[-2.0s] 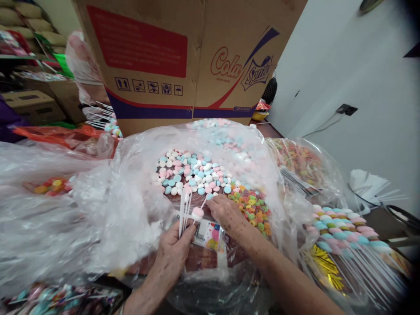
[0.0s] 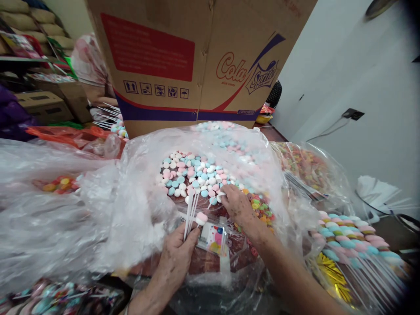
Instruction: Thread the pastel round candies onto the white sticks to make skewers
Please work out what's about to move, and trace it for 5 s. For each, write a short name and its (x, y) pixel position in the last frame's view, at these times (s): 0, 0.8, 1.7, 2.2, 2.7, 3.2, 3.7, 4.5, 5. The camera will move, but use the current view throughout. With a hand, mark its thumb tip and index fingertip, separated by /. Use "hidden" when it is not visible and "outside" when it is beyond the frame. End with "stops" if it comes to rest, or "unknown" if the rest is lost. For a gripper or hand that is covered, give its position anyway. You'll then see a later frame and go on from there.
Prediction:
white round candy: hidden (217, 213) (226, 199) (224, 200) (221, 201) (211, 206) (209, 206) stops
left hand: (198, 228)/(200, 227) (198, 229)/(200, 235) (203, 232)/(209, 227) stops
right hand: (223, 195)/(219, 197) (222, 208)/(217, 212) (228, 198)/(230, 196) (225, 200)/(224, 193) (221, 202)/(220, 194) (218, 210)/(209, 200) (231, 200)/(223, 194) (228, 201)/(226, 203) (227, 207)/(228, 212)

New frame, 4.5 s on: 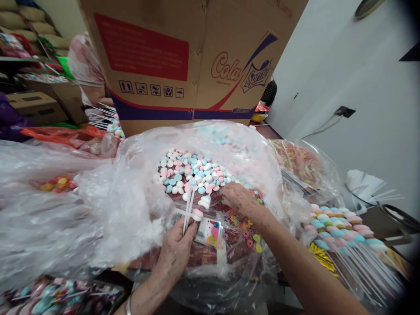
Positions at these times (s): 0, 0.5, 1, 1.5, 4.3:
bunch of white sticks: (188, 211) (190, 211) (197, 214) (197, 214) hidden
white skewer stick with pink candy: (198, 214) (198, 215) (204, 219) (205, 220) hidden
white round candy: (204, 202) (206, 202) (213, 208) (213, 209) hidden
right hand: (226, 197)/(224, 199) (225, 203)/(225, 208) (223, 197)/(220, 193) (222, 202)/(217, 199) (208, 199)/(205, 202)

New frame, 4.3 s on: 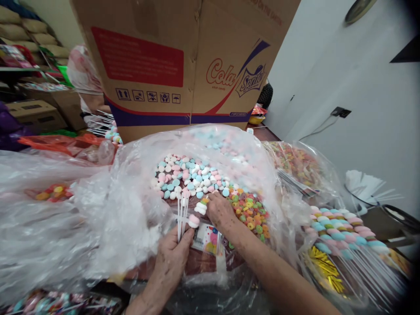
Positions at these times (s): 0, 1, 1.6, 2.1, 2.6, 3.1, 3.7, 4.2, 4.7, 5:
white skewer stick with pink candy: hidden (198, 223) (193, 223) (208, 219) (344, 225) hidden hidden hidden hidden hidden
white round candy: hidden (205, 210) (199, 212) (214, 206) hidden hidden hidden hidden hidden hidden
green gummy ring: hidden (209, 204) (202, 207) (217, 201) hidden hidden hidden hidden hidden hidden
blue and white round candy: (211, 196) (212, 197) (203, 203) (219, 196) hidden hidden hidden hidden hidden hidden
right hand: (206, 204)/(203, 207) (213, 199)/(208, 193) (210, 207)/(198, 201) (210, 207)/(216, 186) (345, 215)/(335, 203) (272, 210)/(264, 208) (228, 216)/(224, 221) (216, 186)/(215, 187) (57, 148)/(43, 152) (131, 150)/(123, 149)

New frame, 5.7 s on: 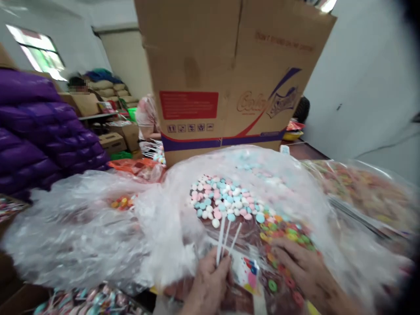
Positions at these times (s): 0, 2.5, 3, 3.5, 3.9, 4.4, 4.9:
pink round candy: hidden (239, 223) (238, 224) (244, 222) (245, 221) (243, 225) (234, 232)
right hand: (273, 246)/(266, 247) (244, 224)/(241, 224) (241, 226)/(242, 230) (242, 223)/(240, 218) (243, 221)/(240, 218) (245, 228)/(237, 220) (234, 237)/(224, 230)

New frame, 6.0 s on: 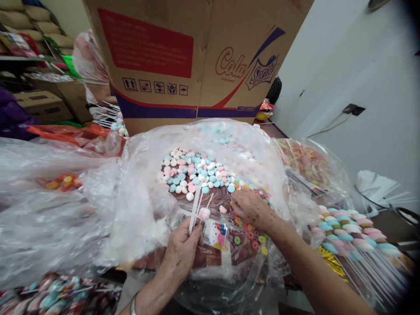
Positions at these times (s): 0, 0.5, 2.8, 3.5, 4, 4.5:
bunch of white sticks: (195, 208) (203, 211) (191, 211) (193, 210) (200, 212) (203, 212)
yellow gummy ring: hidden (221, 195) (205, 204) (206, 205) (212, 209) (214, 210)
blue and pink round candy: hidden hidden hidden (230, 203) (231, 192) (224, 195)
right hand: (234, 203)/(233, 206) (221, 195)/(222, 193) (228, 205)/(221, 208) (235, 205)/(230, 207) (229, 195)/(228, 193) (223, 195)/(224, 191)

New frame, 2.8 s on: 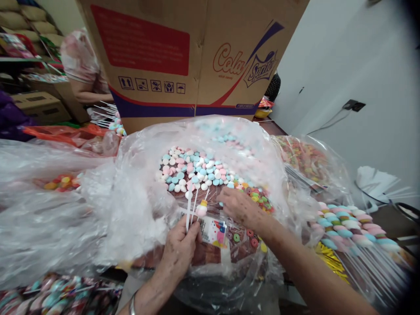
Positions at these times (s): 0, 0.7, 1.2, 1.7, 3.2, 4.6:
bunch of white sticks: (190, 210) (192, 209) (199, 211) (203, 211) (196, 207) (201, 209)
single white stick: (201, 210) (202, 210) (208, 214) (210, 216) (204, 216) (207, 218)
pink round candy: (201, 210) (202, 211) (208, 215) (209, 217) (204, 216) (207, 218)
yellow gummy ring: (204, 203) (205, 204) (211, 208) (213, 209) (206, 210) (210, 213)
blue and pink round candy: hidden (230, 201) (231, 191) (223, 194) (209, 205) (212, 207)
right hand: (228, 204)/(221, 206) (235, 203)/(230, 205) (229, 193)/(227, 191) (222, 193)/(223, 189) (231, 193)/(225, 190) (229, 199)/(228, 202)

